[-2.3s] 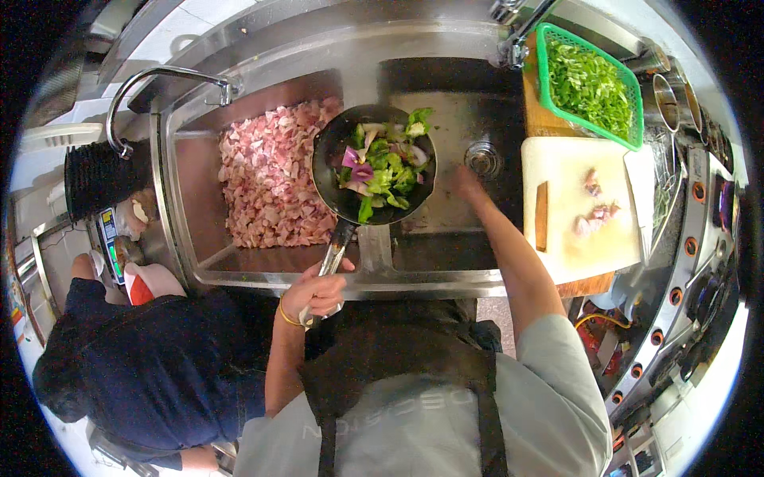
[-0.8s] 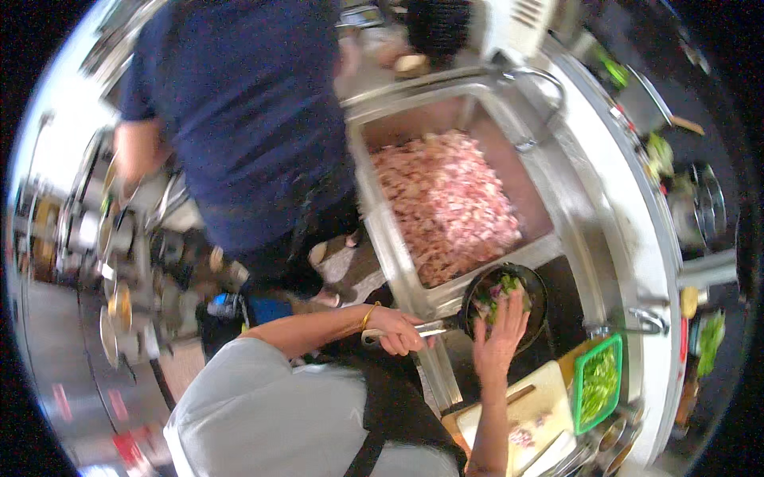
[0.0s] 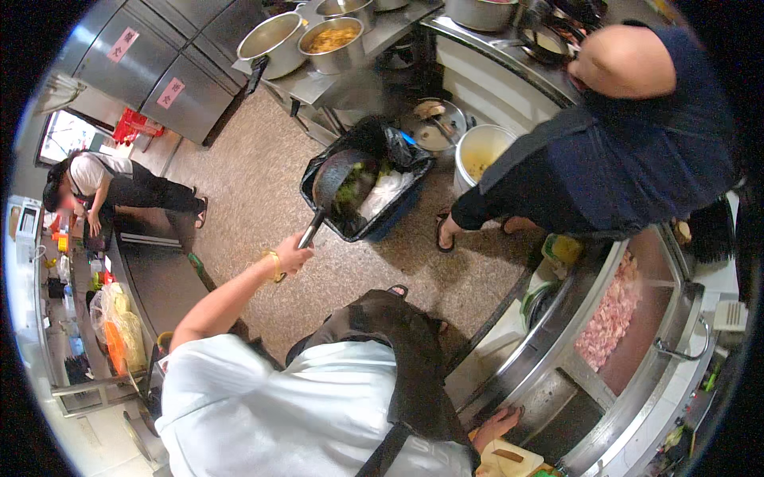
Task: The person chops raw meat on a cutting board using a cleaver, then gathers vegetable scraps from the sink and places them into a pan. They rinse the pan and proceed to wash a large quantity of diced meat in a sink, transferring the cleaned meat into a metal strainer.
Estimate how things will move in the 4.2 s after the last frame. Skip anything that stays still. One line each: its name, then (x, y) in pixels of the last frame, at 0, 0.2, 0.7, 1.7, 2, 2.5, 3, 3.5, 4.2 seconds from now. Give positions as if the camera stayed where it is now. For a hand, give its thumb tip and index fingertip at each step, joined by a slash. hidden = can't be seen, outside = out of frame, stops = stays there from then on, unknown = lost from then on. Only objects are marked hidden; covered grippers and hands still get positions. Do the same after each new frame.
small black frying pan with steel handle: (346, 182) (339, 189) (320, 204) (594, 447) (608, 448) (604, 459) (603, 459) (604, 447) (600, 432)
left hand: (309, 253)/(310, 242) (312, 244)/(309, 232) (306, 253)/(309, 253) (546, 424)/(543, 427) (571, 427)/(569, 430) (578, 435)/(577, 437) (579, 436)/(579, 438) (568, 426)/(566, 429) (563, 393)/(574, 388)
right hand: (507, 409)/(521, 407) (509, 413)/(522, 411) (508, 411)/(518, 409) (559, 465)/(558, 474) (557, 466)/(556, 467) (552, 463)/(555, 463) (572, 467)/(571, 466) (590, 450)/(590, 449) (564, 458)/(562, 461)

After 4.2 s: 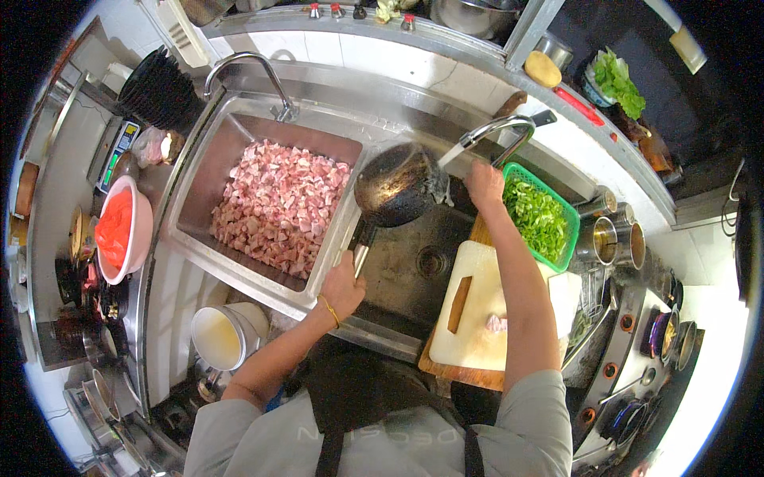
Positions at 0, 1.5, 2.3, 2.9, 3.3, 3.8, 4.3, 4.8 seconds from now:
small black frying pan with steel handle: (398, 185) (415, 248) (415, 248) (415, 248) (415, 248) (415, 248) (415, 248) hidden
chrome swivel faucet: (507, 123) (511, 127) (515, 126) (472, 131) stops
pile of diced raw meat: (281, 205) (281, 205) (281, 205) (281, 205) (284, 209) (274, 203) (270, 206) (243, 206)
left hand: (357, 276)/(349, 261) (406, 274)/(394, 277) (398, 237)/(392, 218) (212, 231)/(204, 222) (209, 233)/(204, 226) (206, 237)/(203, 230) (206, 237)/(203, 231) (208, 233)/(206, 216)
right hand: (470, 174)/(474, 173) (466, 169)/(473, 165) (488, 186)/(488, 184) (332, 236)/(329, 220) (318, 194)/(336, 188) (261, 245)/(264, 229) (270, 211)/(290, 194) (243, 266)/(251, 246)

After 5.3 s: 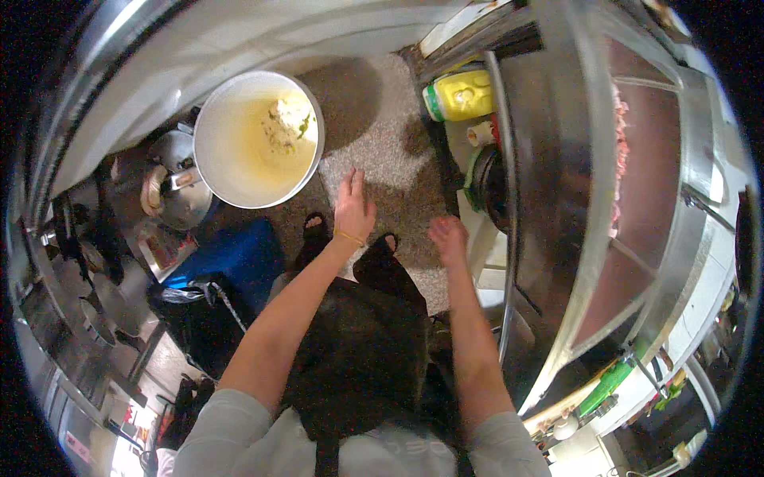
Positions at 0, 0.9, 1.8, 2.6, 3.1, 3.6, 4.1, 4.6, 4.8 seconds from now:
large metal mesh strainer: hidden (521, 186) (484, 221) (485, 240) (470, 284) (383, 275) (617, 332) (647, 353) (652, 327)
stainless steel mixing bowl: hidden (529, 186) (479, 217) (375, 186) (480, 189) (486, 193) (486, 193) hidden hidden
left hand: (371, 198)/(360, 168) (397, 222)/(398, 212) (450, 234)/(432, 197) (351, 218)/(330, 189) (468, 213)/(445, 176) (302, 306)/(304, 277) (438, 363)/(448, 264) (499, 283)/(510, 233) (535, 246)/(541, 206)
right hand: (449, 217)/(448, 213) (519, 221)/(514, 222) (480, 271)/(477, 267) (467, 284)/(458, 275) (453, 333)/(448, 323) (406, 345)/(403, 330) (554, 411)/(557, 402) (606, 405)/(621, 401) (617, 381)/(613, 360)

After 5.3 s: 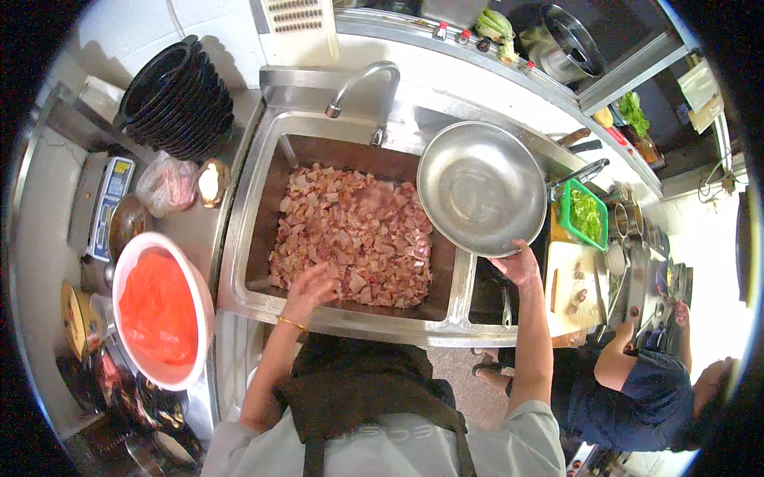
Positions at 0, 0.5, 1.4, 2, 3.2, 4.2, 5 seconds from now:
handful of diced raw meat: hidden hidden hidden hidden hidden (321, 218) (459, 183)
left hand: (328, 282)/(326, 265) (392, 237)/(380, 219) (325, 223)/(306, 200) (329, 239)/(321, 216) (309, 219)/(296, 214) (311, 220)/(310, 221) (448, 195)/(409, 163)
right hand: (513, 238)/(500, 236) (533, 244)/(523, 246) (402, 278)/(400, 273) (341, 224)/(350, 206) (303, 225)/(316, 213) (314, 218)/(323, 218) (466, 187)/(476, 179)

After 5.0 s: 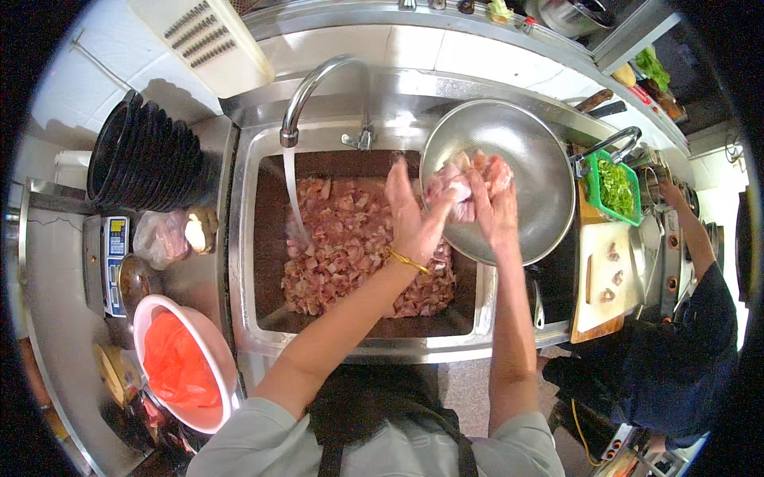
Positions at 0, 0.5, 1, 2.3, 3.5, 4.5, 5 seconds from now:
tall chrome gooseneck faucet: (338, 62) (338, 62) (338, 62) (338, 62) (441, 64) (491, 53) (373, 73)
pile of diced raw meat: (358, 248) (358, 248) (365, 249) (350, 240) (360, 246) (356, 237) (369, 261)
handful of diced raw meat: (468, 182) (499, 180) stops
left hand: (455, 201)/(405, 166) (453, 203)/(421, 182) (321, 264)/(296, 262) (340, 260)/(324, 235) (440, 119)/(403, 60) (330, 203)/(309, 184) (461, 108)/(437, 99)
right hand: (476, 187)/(488, 173) (480, 246)/(493, 223) (445, 250)/(460, 221) (413, 220)/(431, 209) (391, 303)/(396, 280) (373, 249)/(391, 235) (403, 268)/(417, 242)

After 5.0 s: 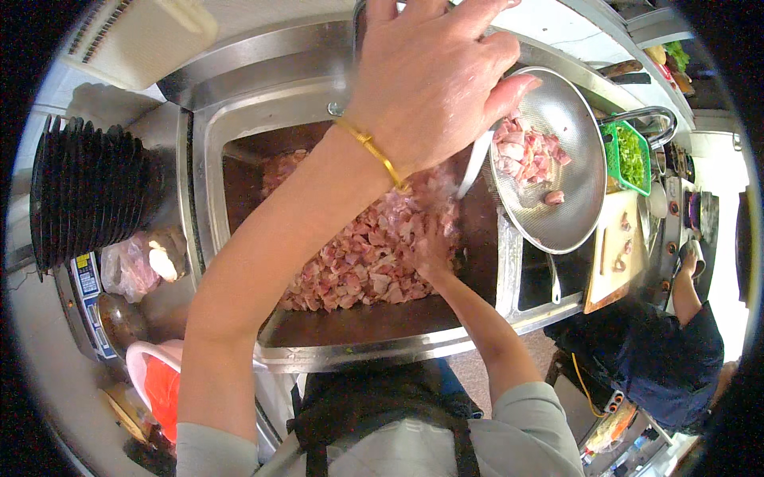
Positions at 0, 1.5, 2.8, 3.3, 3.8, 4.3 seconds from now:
large metal mesh strainer: (548, 161) (548, 161) (548, 161) (548, 161) (548, 161) (529, 152)
pile of diced raw meat: (370, 244) (360, 221) (360, 221) (387, 253) stops
handful of diced raw meat: hidden hidden (359, 229) (443, 258) (531, 171) (521, 160)
left hand: (532, 80)/(494, 61) (326, 250)/(327, 257) (348, 217)/(347, 214) (433, 246)/(432, 235) (524, 215)/(506, 174) (528, 191)/(532, 172)
right hand: (405, 243)/(418, 212) (373, 246)/(364, 253) (355, 226)/(366, 220) (451, 259)/(459, 238) (534, 241)/(548, 212) (521, 243)/(523, 237)

